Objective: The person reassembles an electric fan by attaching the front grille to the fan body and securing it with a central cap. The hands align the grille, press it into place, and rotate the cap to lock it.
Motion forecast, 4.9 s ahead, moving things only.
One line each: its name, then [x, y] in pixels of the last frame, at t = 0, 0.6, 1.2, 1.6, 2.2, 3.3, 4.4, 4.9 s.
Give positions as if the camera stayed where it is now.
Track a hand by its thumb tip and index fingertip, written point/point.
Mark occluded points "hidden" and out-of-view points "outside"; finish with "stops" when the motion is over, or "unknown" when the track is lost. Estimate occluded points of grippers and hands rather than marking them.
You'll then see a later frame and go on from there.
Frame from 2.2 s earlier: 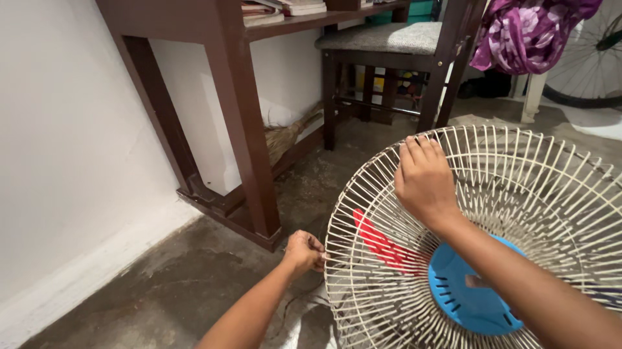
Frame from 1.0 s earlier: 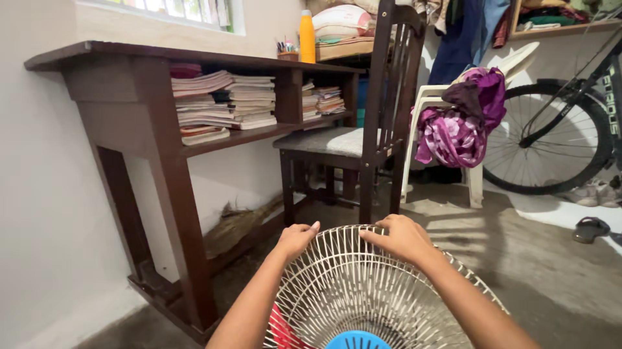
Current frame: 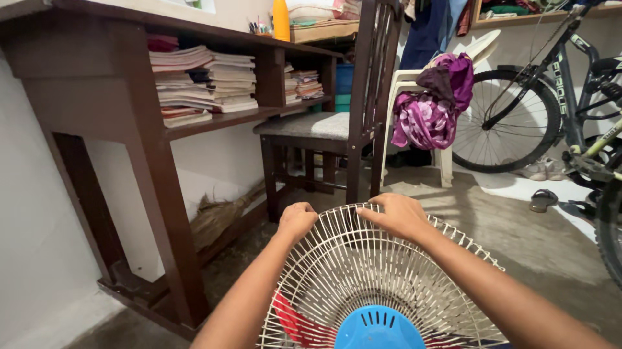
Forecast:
white wire front fan grille with blue cap: [377, 296] [382, 294] [376, 294] [377, 290] [381, 287] [384, 297] [390, 307] [397, 313]
left hand: [314, 216]/[312, 215] [312, 217]/[313, 217] [309, 217]/[315, 215] [307, 213]/[310, 213] [314, 212]/[309, 214] [314, 215]/[315, 224] [318, 229]/[313, 231] [320, 227]/[314, 233]
right hand: [359, 213]/[373, 203] [439, 184]/[430, 204] [452, 232]/[443, 229] [440, 215]/[433, 211] [399, 201]/[400, 206] [329, 210]/[331, 211] [328, 215]/[331, 214] [329, 220]/[331, 218]

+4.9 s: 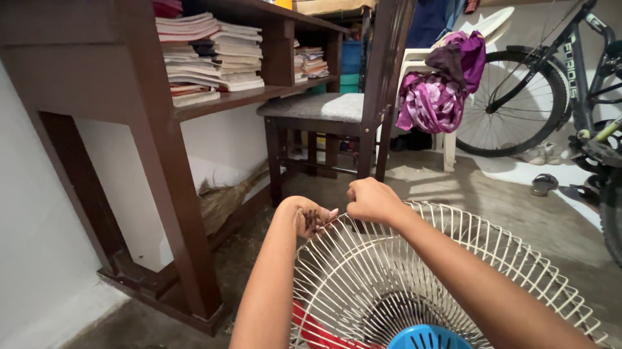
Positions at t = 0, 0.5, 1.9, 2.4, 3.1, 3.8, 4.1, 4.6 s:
white wire front fan grille with blue cap: [428, 305] [418, 313] [433, 297] [441, 323] [432, 307] [439, 308] [445, 327] [454, 322]
left hand: [339, 214]/[333, 222] [343, 206]/[336, 231] [382, 172]/[353, 193] [391, 180]/[360, 198] [402, 198]/[366, 201] [353, 212]/[370, 212] [356, 223]/[374, 224] [360, 229]/[367, 222]
right hand: [357, 209]/[358, 207] [369, 184]/[373, 183] [512, 185]/[528, 218] [535, 195]/[550, 232] [381, 187]/[399, 193] [388, 194]/[413, 211] [405, 209]/[419, 221] [415, 215]/[423, 212]

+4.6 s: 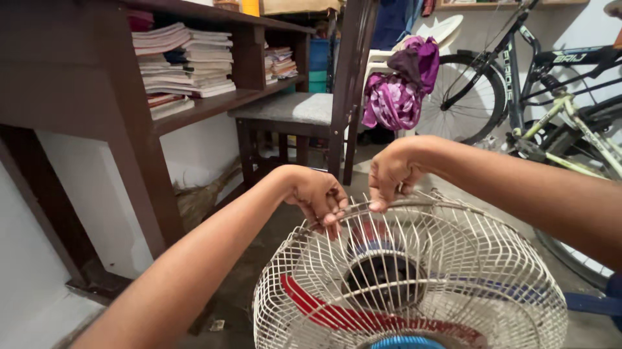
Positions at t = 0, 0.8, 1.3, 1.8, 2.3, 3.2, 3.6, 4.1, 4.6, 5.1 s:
white wire front fan grille with blue cap: [406, 296] [402, 289] [402, 290] [395, 258] [384, 255] [400, 236] [392, 286] [390, 305] [387, 286] [390, 291]
left hand: [331, 226]/[337, 219] [326, 223]/[336, 220] [325, 224]/[339, 221] [352, 237]/[334, 194] [346, 218]/[322, 179] [335, 209]/[313, 191] [334, 223]/[313, 204] [322, 233]/[302, 212] [395, 269]/[374, 237] [406, 266]/[384, 235]
right hand: [376, 212]/[382, 208] [369, 214]/[375, 201] [368, 215]/[373, 206] [354, 186]/[358, 184] [349, 171]/[351, 175] [329, 181]/[337, 185] [356, 190]/[363, 184] [442, 230]/[451, 207] [440, 260]/[462, 237] [433, 261]/[461, 238]

